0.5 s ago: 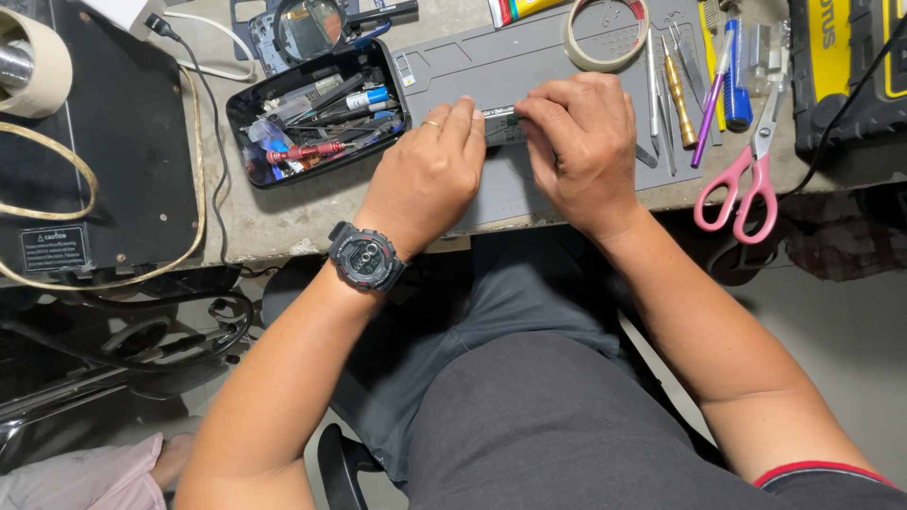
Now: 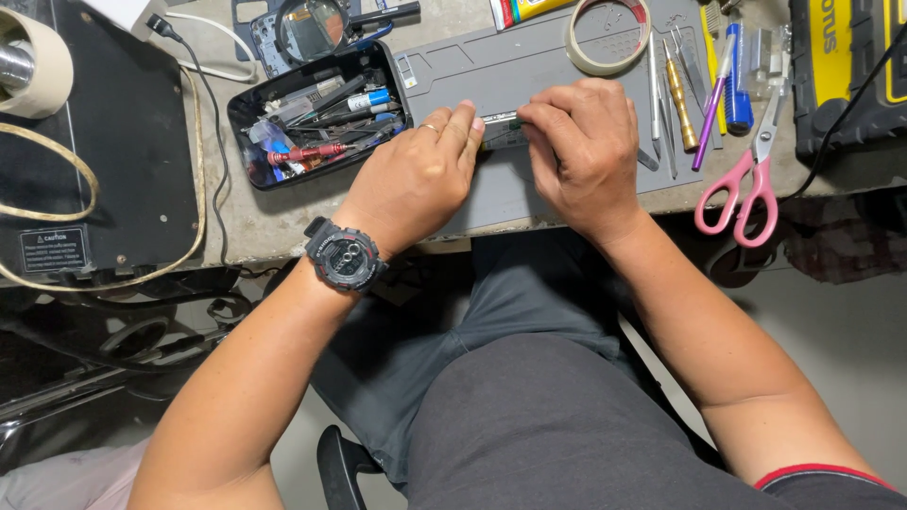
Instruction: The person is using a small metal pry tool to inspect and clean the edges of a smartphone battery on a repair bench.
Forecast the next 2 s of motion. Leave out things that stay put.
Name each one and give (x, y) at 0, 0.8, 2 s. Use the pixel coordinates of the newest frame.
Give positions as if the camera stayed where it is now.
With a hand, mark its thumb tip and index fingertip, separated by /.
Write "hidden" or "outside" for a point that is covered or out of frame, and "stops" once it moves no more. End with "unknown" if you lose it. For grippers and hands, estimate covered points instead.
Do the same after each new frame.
left hand: (472, 139)/(474, 117) (461, 153)/(477, 131) (474, 146)/(476, 133)
right hand: (529, 113)/(526, 113) (533, 120)/(523, 117) (513, 132)/(514, 129)

